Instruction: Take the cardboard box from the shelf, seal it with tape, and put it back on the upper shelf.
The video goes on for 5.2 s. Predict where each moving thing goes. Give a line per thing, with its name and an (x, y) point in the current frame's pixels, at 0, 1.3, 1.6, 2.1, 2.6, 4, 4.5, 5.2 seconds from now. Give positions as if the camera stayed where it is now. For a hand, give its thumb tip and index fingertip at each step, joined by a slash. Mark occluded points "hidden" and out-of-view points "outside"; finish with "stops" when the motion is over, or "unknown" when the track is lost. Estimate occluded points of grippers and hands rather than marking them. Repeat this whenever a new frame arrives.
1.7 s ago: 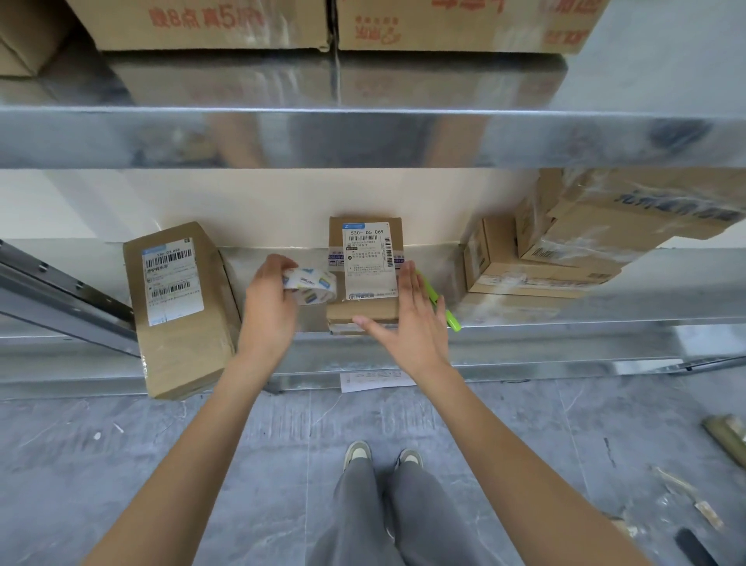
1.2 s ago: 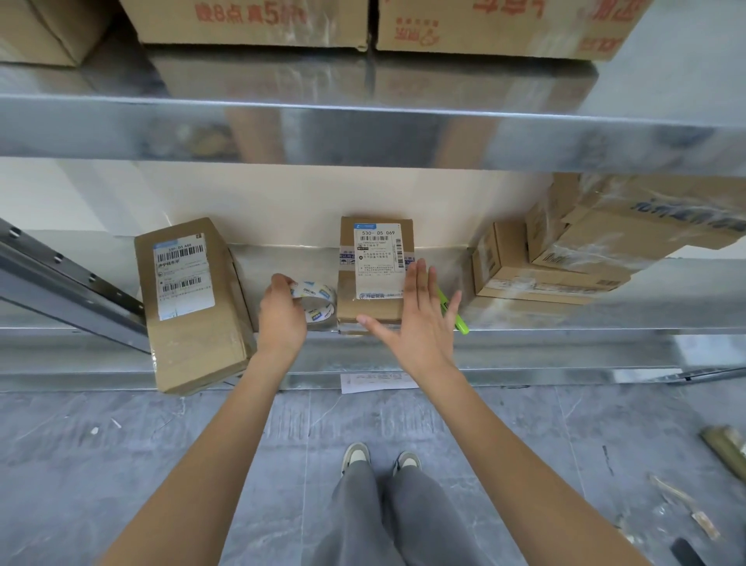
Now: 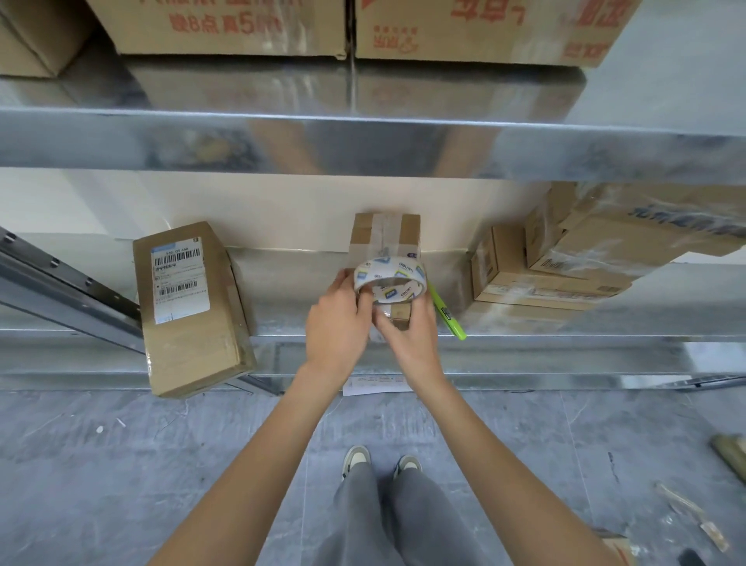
small cardboard box with white label and blue-printed tape: (385, 263) (391, 265) (392, 264) (363, 267) (360, 277) stops
roll of clear tape: (390, 280) (322, 287) (324, 287) (335, 275) (345, 286) (336, 291) stops
green utility knife: (446, 313) (446, 313) (446, 313) (446, 313) (446, 313) (446, 313) (433, 286) (402, 309)
left hand: (359, 284)/(361, 279) (293, 287)/(300, 282) (301, 284)/(298, 270) (329, 277)/(341, 301) (313, 290)/(319, 266) (380, 282)/(360, 289) (370, 279)/(360, 292) (374, 278)/(351, 283)
right hand: (373, 303)/(403, 273) (337, 310)/(378, 263) (341, 309)/(363, 268) (361, 304)/(383, 258) (384, 305)/(384, 272) (384, 309)/(382, 276) (444, 295)/(447, 275) (418, 311)/(417, 325)

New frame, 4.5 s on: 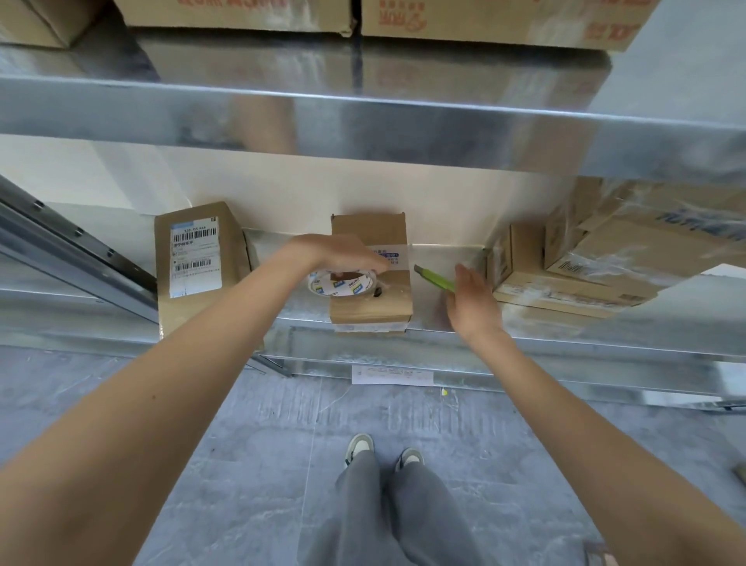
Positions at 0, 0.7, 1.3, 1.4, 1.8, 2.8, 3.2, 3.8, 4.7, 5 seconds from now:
roll of clear tape: (342, 279) (340, 280) (339, 279) (340, 280) (341, 278) (341, 275) (342, 274) (340, 276) (331, 284) (317, 302)
green utility knife: (441, 281) (402, 301) (382, 297) (380, 296) (377, 299) (434, 284) (408, 295) stops
left hand: (379, 270)/(366, 282) (382, 268)/(358, 272) (384, 267)/(358, 268) (384, 266)/(358, 269) (383, 264)/(364, 272) (380, 261)/(382, 270) (379, 262)/(373, 273) (380, 261)/(374, 279) (347, 261)/(352, 276) (338, 284)/(342, 283)
right hand: (455, 291)/(460, 271) (425, 305)/(423, 320) (417, 299)/(419, 325) (415, 299)/(417, 323) (415, 305)/(413, 331) (456, 317)/(456, 284) (395, 318)/(410, 276) (351, 332)/(396, 277) (373, 280)/(379, 265) (343, 279)/(338, 276)

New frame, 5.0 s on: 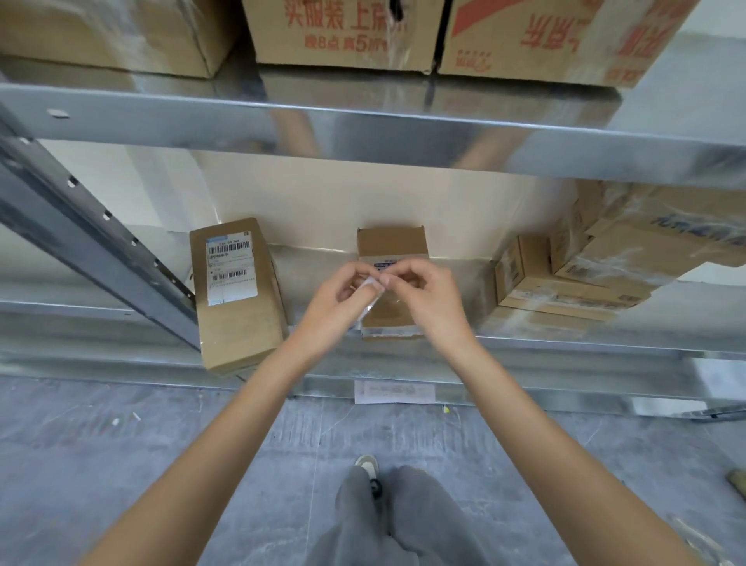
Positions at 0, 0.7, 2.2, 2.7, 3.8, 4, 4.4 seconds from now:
roll of clear tape: (367, 299) (369, 293) (372, 289) (309, 263) (309, 277) stops
left hand: (383, 283)/(385, 283) (384, 304)/(391, 300) (390, 285)/(395, 277) (322, 273)/(322, 278) (379, 290)/(379, 258) (382, 290)/(379, 259) (362, 283)/(344, 266)
right hand: (384, 280)/(381, 278) (383, 289)/(380, 293) (390, 277)/(400, 267) (347, 300)/(415, 269) (403, 267)/(424, 241) (406, 328)/(421, 290) (430, 307)/(448, 280)

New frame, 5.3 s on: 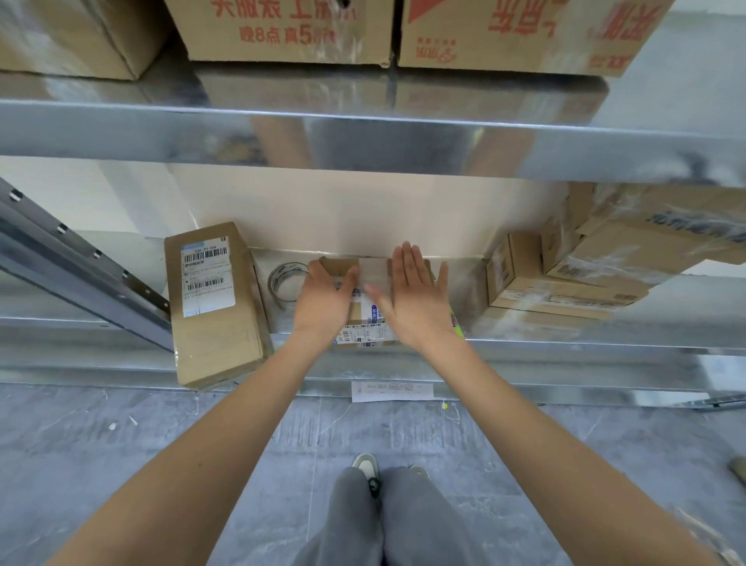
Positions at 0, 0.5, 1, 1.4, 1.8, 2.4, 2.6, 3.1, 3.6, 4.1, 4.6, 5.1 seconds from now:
small cardboard box with white label and blue-printed tape: (373, 299) (377, 300) (374, 300) (380, 302) (381, 300) (371, 276) (374, 276) (375, 277) (388, 317) (545, 360) outside outside
left hand: (355, 265)/(331, 273) (330, 253)/(334, 263) (347, 266)/(331, 274) (352, 266)/(337, 279) (352, 261)/(340, 273) (338, 238)/(330, 264) (337, 233)/(330, 262) (339, 233)/(327, 255) (345, 286)/(322, 293) (434, 354)/(476, 361) unknown
right hand: (371, 288)/(402, 251) (402, 317)/(427, 272) (398, 265)/(414, 237) (375, 351)/(399, 304) (404, 331)/(430, 292) (384, 255)/(391, 223) (378, 268)/(395, 236) (427, 273)/(433, 261) (437, 332)/(447, 302) (636, 398)/(667, 343) unknown

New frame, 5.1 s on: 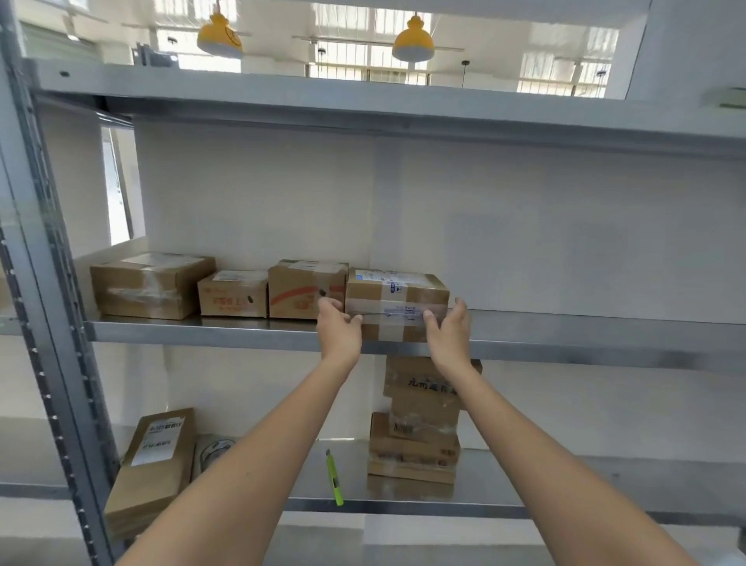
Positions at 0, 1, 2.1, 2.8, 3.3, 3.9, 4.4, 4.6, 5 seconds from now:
roll of clear tape: (217, 453) (217, 453) (217, 453) (217, 453) (219, 457) (231, 411) (278, 433) stops
brown cardboard box with dark lettering and a small hole: (429, 377) (429, 377) (324, 392) (280, 446) (285, 448) (270, 446) (265, 441) stops
left hand: (357, 315)/(344, 305) (357, 368)/(358, 358) (279, 386)/(285, 384) (240, 452)/(233, 444) (220, 462)/(228, 448) (244, 398)/(240, 408) (280, 425)/(280, 430) (281, 423)/(282, 428) (283, 424)/(284, 426)
right hand: (428, 310)/(455, 298) (490, 373)/(490, 369) (368, 397)/(371, 388) (305, 443)/(317, 449) (311, 450)/(326, 455) (293, 449)/(314, 451) (280, 418)/(279, 416) (282, 418)/(283, 416) (284, 416)/(287, 408)

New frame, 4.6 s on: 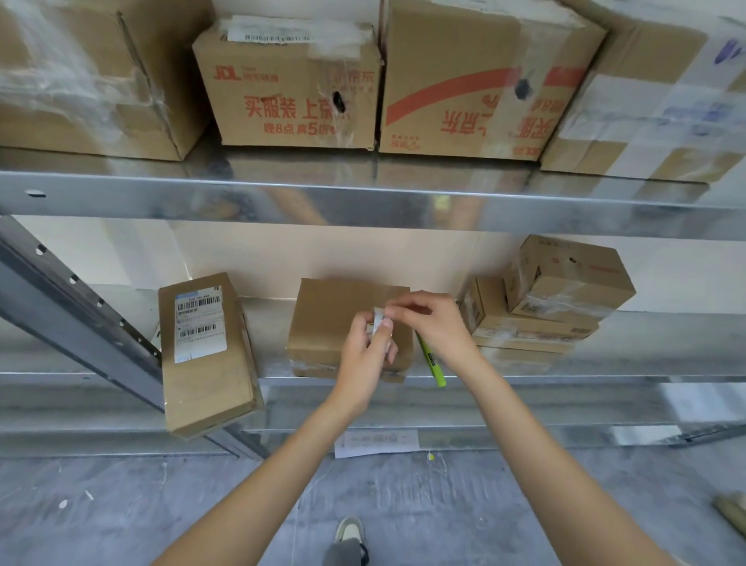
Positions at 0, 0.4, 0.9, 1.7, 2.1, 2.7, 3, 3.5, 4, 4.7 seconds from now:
roll of clear tape: (380, 327) (386, 324) (389, 331) (396, 335) (392, 359) (386, 394) (378, 395) (377, 384) (380, 382) (372, 391)
left hand: (387, 320)/(388, 325) (392, 322)/(391, 322) (400, 329)/(397, 333) (409, 340)/(408, 339) (401, 350)/(401, 378) (398, 393)/(396, 420) (389, 362)/(393, 398) (378, 372)/(387, 399) (382, 369)/(390, 393) (377, 372)/(367, 328)
right hand: (387, 312)/(385, 308) (392, 311)/(394, 299) (409, 303)/(408, 310) (404, 309)/(397, 306) (410, 292)/(402, 288) (410, 284)/(401, 283) (404, 264)/(394, 262) (392, 271)/(385, 271) (392, 281)/(387, 282) (397, 290)/(387, 284)

